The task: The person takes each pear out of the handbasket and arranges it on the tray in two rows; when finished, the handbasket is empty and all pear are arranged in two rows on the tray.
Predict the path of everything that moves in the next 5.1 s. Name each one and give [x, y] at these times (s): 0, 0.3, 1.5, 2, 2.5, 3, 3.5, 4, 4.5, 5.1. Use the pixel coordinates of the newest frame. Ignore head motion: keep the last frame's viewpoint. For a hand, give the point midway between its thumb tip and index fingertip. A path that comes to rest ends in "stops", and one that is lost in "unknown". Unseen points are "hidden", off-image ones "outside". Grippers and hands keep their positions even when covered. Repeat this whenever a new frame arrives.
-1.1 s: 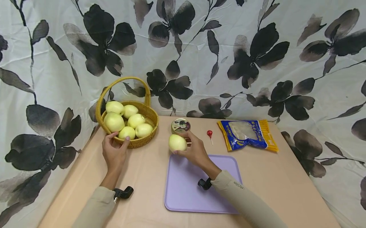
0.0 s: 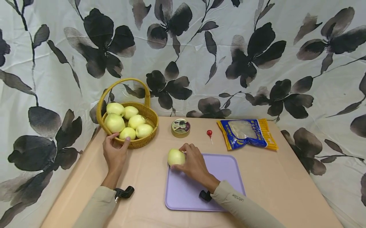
pale yellow pear: [114, 123] [114, 123] [114, 123] [114, 123] [114, 123] [114, 123] [115, 122] [126, 120] [154, 127] [187, 146]
right hand: [174, 160] [174, 162] [135, 135] [118, 124] [112, 120] [111, 120] [112, 120] [122, 118] [153, 125] [186, 145]

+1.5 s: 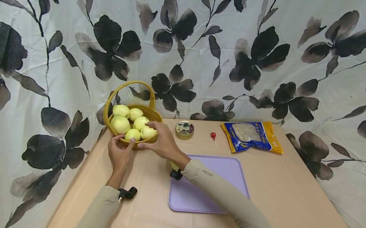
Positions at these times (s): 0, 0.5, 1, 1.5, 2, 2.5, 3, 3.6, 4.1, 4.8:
pale yellow pear: [120, 125] [120, 125] [120, 124] [120, 125] [121, 123] [131, 121] [159, 128] [191, 147] [198, 160] [200, 160]
right hand: [140, 135] [124, 125] [118, 121] [117, 121] [118, 121] [128, 119] [158, 127] [189, 146] [197, 158] [199, 157]

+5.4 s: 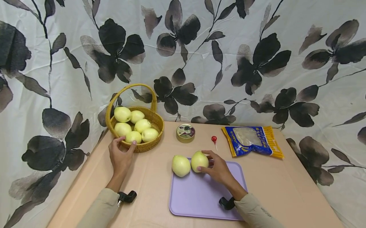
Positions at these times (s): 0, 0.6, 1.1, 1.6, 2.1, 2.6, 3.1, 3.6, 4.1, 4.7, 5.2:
pale yellow pear: [149, 134] [149, 134] [149, 134] [149, 135] [148, 135] [148, 132] [147, 129] [160, 134] [188, 144] [218, 159] [218, 167]
right hand: [198, 161] [190, 144] [158, 130] [146, 128] [143, 133] [143, 131] [142, 128] [154, 134] [184, 146] [215, 162] [216, 170]

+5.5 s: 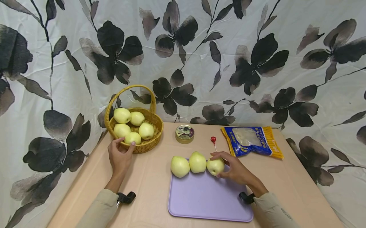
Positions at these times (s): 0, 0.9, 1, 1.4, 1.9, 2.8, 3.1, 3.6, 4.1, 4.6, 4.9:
pale yellow pear: [146, 131] [146, 131] [146, 131] [146, 131] [146, 131] [143, 131] [143, 132] [144, 131] [144, 127] [153, 127] [172, 131]
right hand: [213, 169] [203, 159] [199, 154] [175, 136] [147, 125] [140, 129] [139, 131] [140, 130] [139, 126] [151, 126] [172, 130]

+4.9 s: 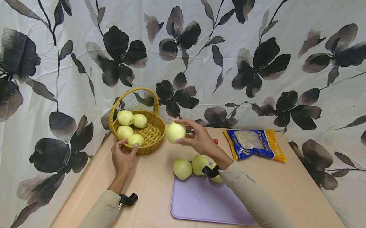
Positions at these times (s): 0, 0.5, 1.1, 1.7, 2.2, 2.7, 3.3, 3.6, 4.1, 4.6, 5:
pale yellow pear: [176, 133] [212, 143] [240, 167] [237, 170] stops
right hand: [175, 132] [214, 143] [241, 166] [237, 170] [239, 164] [219, 140] [173, 125] [156, 121] [141, 121] [133, 134] [131, 137]

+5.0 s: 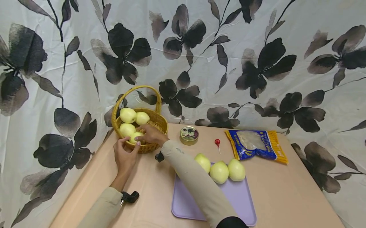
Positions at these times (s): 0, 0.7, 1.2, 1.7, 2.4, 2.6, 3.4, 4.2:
pale yellow pear: [137, 138] [140, 135] [146, 128] [160, 130] [184, 158] [187, 170] [188, 191] [186, 190]
right hand: [134, 135] [135, 134] [141, 125] [157, 129] [181, 160] [185, 170] [184, 193] [189, 185]

